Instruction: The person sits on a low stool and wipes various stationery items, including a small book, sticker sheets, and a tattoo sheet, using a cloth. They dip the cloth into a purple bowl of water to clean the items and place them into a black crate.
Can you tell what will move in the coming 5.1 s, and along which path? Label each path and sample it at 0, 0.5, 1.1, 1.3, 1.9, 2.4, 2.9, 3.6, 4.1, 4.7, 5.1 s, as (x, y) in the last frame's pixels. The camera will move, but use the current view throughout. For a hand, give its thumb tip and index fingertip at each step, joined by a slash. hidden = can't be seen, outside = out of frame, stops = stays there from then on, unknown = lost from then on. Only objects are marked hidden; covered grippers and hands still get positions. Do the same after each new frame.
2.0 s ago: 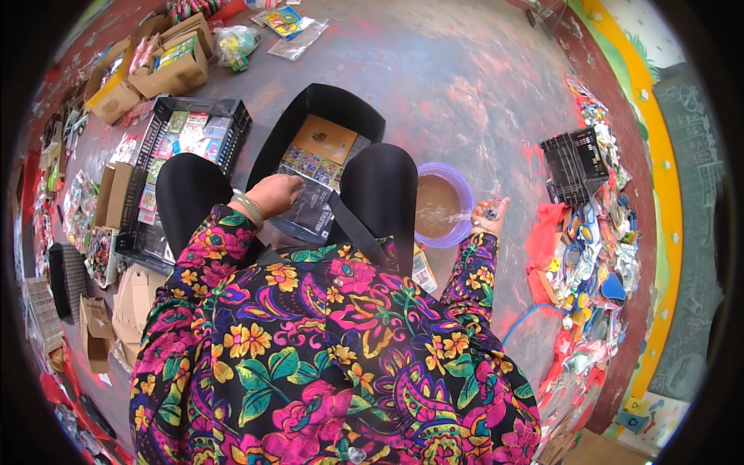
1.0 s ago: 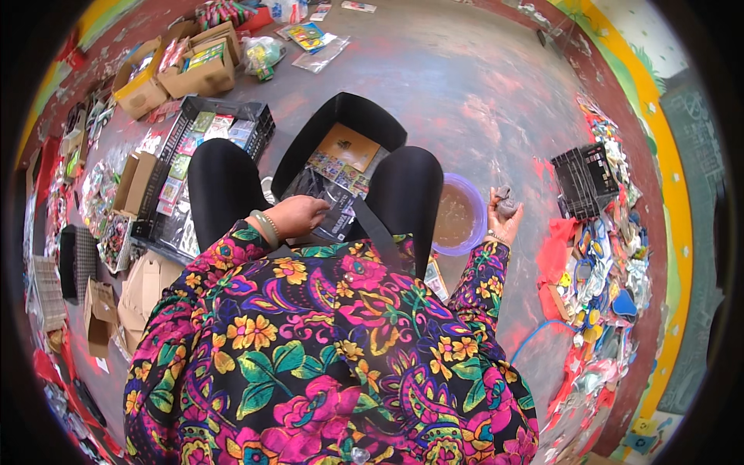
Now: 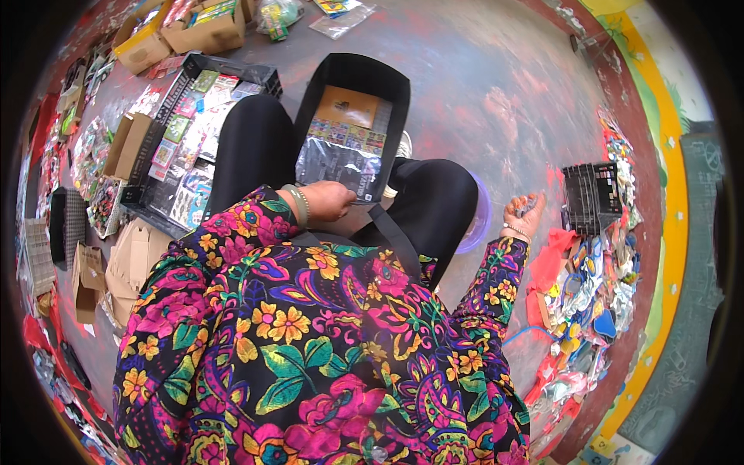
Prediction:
grey-mauve cloth: (522, 208) (524, 211) (517, 235) (528, 174) (345, 119) (369, 96) (339, 144) (388, 112) (404, 140) (436, 133) (410, 117)
left hand: (345, 208)/(350, 202) (342, 199)/(346, 192) (350, 188)/(354, 182) (386, 165)/(389, 158) (314, 91)/(327, 77) (364, 93)/(367, 83) (351, 88)/(358, 77) (357, 103)/(365, 90) (405, 219)/(430, 202) (196, 161)/(201, 163) (231, 154)/(235, 158)
right hand: (544, 193)/(532, 198) (540, 193)/(532, 202) (527, 228)/(525, 222) (550, 183)/(542, 163) (368, 124)/(346, 130) (350, 129)/(352, 118) (361, 138)/(354, 138) (417, 110)/(415, 109) (399, 115)/(397, 100) (402, 99)/(403, 76) (393, 97)/(397, 77)

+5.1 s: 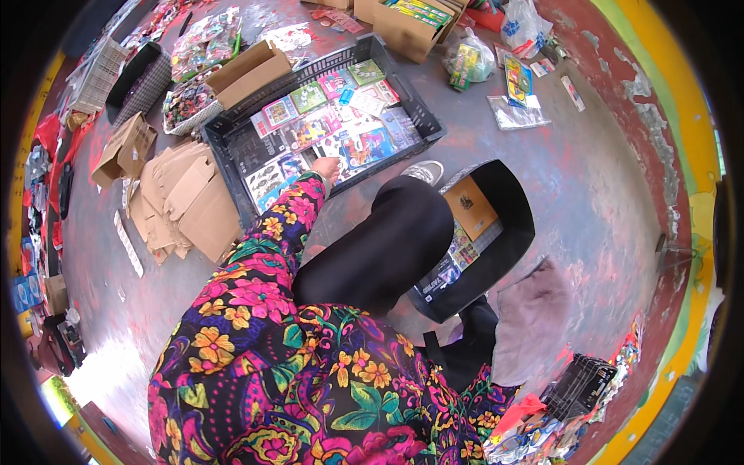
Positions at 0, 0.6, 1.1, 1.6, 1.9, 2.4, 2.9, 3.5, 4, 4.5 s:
grey-mauve cloth: (529, 320) (525, 314) (527, 325) (542, 346) (518, 339) (496, 294) (563, 299) (539, 282) (542, 308) (531, 297)
blue cartoon booklet packet: (366, 148) (373, 146) (352, 122) (550, 264) (534, 289) (550, 262) (535, 264) (483, 323) (502, 319) (492, 327)
white stationery packet with blue header: hidden hidden (340, 99) (573, 210) (550, 245) (540, 222) (537, 195) (529, 242) (521, 275) (528, 260)
left hand: (339, 159)/(338, 164) (352, 154)/(352, 156) (321, 131)/(320, 120) (506, 200)/(521, 185) (512, 237)/(521, 228) (533, 279)/(545, 256) (528, 229)/(536, 222) (497, 302)/(507, 299) (491, 291)/(502, 286) (479, 305)/(487, 302)
right hand: (532, 295)/(546, 275) (524, 300)/(539, 285) (522, 297)/(540, 277) (547, 319)/(563, 294) (531, 298)/(535, 285) (537, 282)/(538, 271) (535, 307)/(529, 289) (516, 288)/(533, 271) (573, 320)/(566, 292) (533, 293)/(526, 286)

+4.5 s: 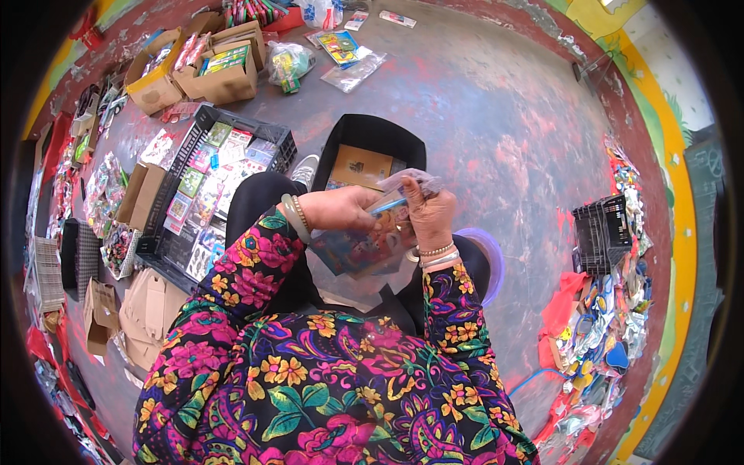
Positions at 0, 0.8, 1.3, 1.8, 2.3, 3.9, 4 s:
grey-mauve cloth: (413, 183) (459, 169) (428, 162) (432, 208) (431, 219) (364, 140) (367, 136)
blue cartoon booklet packet: (366, 232) (360, 186) (376, 223) (375, 189) (374, 183) hidden hidden
white stationery packet with blue header: (382, 157) (369, 131) (399, 170) (388, 129) (453, 151) (381, 139) (381, 138)
left hand: (375, 228)/(387, 221) (353, 166)/(365, 145) (383, 224)/(402, 196) (362, 174)/(375, 145) (360, 166)/(373, 153) (356, 141)/(377, 139) (357, 143)/(378, 141)
right hand: (404, 177)/(402, 179) (494, 186)/(456, 155) (405, 172)/(403, 161) (467, 158)/(424, 148) (478, 169)/(469, 162) (351, 159)/(371, 121) (357, 152)/(377, 117)

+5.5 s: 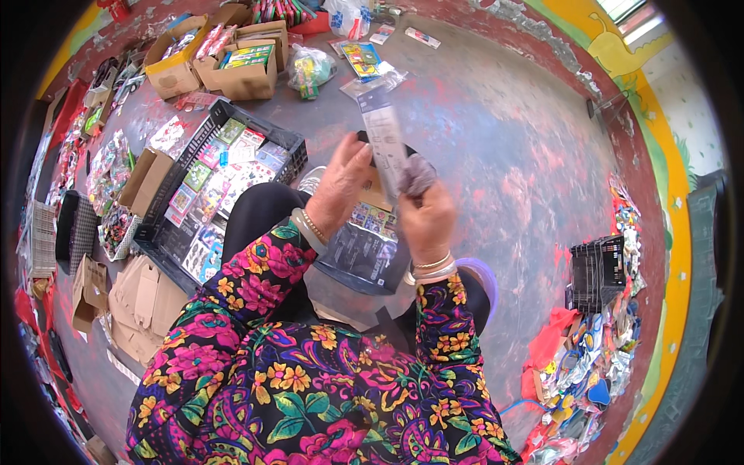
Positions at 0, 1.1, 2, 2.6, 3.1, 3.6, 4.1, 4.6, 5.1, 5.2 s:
grey-mauve cloth: (416, 178) (413, 161) (419, 214) (472, 243) (462, 259) (464, 265) (458, 269) (447, 212) (414, 201) (406, 200)
blue cartoon booklet packet: hidden (377, 220) (371, 173) (363, 215) (373, 193) (381, 189) stops
white stationery packet with blue header: (385, 142) (383, 168) (353, 125) (349, 188) hidden hidden hidden hidden hidden hidden
left hand: (355, 146)/(362, 135) (384, 207)/(400, 197) (349, 144)/(370, 144) (349, 195)/(353, 190) (364, 194)/(363, 191) (354, 211)/(348, 207) (364, 210)/(365, 205) (413, 155)/(421, 168) (404, 172)/(408, 171) (401, 168)/(407, 167)
right hand: (400, 192)/(407, 173) (401, 179)/(411, 155) (452, 176)/(440, 188) (511, 221)/(497, 216) (502, 244)/(491, 237) (503, 249)/(488, 242) (498, 254)/(483, 246) (492, 220)/(475, 201) (446, 200)/(439, 194) (433, 200)/(426, 196)

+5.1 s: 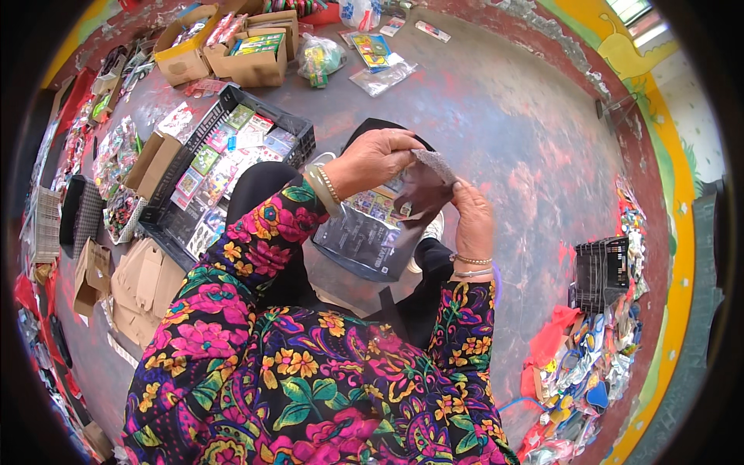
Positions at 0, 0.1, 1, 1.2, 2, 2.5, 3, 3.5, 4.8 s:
grey-mauve cloth: (425, 186) (418, 184) (434, 205) (437, 187) (443, 201) (440, 201) (435, 203) (430, 203) (433, 157)
stack of butterfly tattoo sheets: (251, 162) (251, 162) (251, 162) (251, 162) (251, 162) (251, 162) (253, 169) (252, 160) (458, 182)
left hand: (417, 155)/(421, 155) (414, 151)/(420, 151) (427, 280)/(435, 276) (431, 282)/(432, 271) (232, 208)/(232, 209) (250, 211)/(250, 212) (246, 185)/(247, 188) (246, 183)/(247, 178) (408, 182)/(422, 172)
right hand: (458, 185)/(450, 180) (445, 186)/(437, 182) (441, 215)/(444, 211) (456, 173)/(450, 164) (467, 169)/(452, 156) (468, 178)/(452, 165) (469, 179)/(450, 165) (468, 177)/(442, 159) (415, 174)/(423, 154)

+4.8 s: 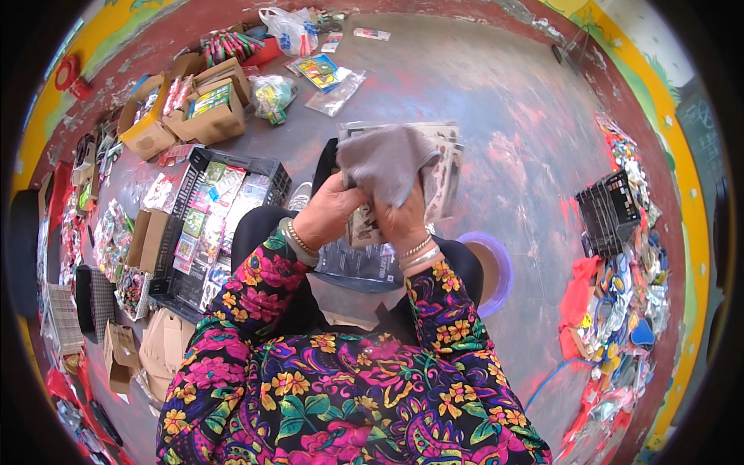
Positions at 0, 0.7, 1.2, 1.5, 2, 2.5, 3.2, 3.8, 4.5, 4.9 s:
grey-mauve cloth: (387, 160) (420, 149) (462, 148) (442, 197) (472, 168) (458, 173) (377, 163) (362, 181) (399, 234) (429, 220)
stack of butterfly tattoo sheets: (405, 180) (373, 191) (376, 190) (359, 174) (369, 215) (372, 228) (373, 184) (352, 151) (358, 156) (321, 139)
left hand: (369, 193)/(380, 179) (331, 215)/(345, 188) (276, 216)/(289, 178) (266, 181)/(282, 160) (258, 157)/(318, 178) (349, 194)/(359, 188) (355, 191)/(369, 179) (318, 154)/(335, 146) (326, 168)/(342, 157) (289, 150)/(305, 138)
right hand: (374, 182)/(378, 161) (390, 176)/(390, 150) (453, 154)/(435, 137) (445, 161)/(437, 147) (461, 168)/(454, 159) (474, 156)/(462, 155) (350, 200)/(350, 167) (328, 223)/(328, 200) (437, 158)/(432, 164) (451, 168)/(445, 187)

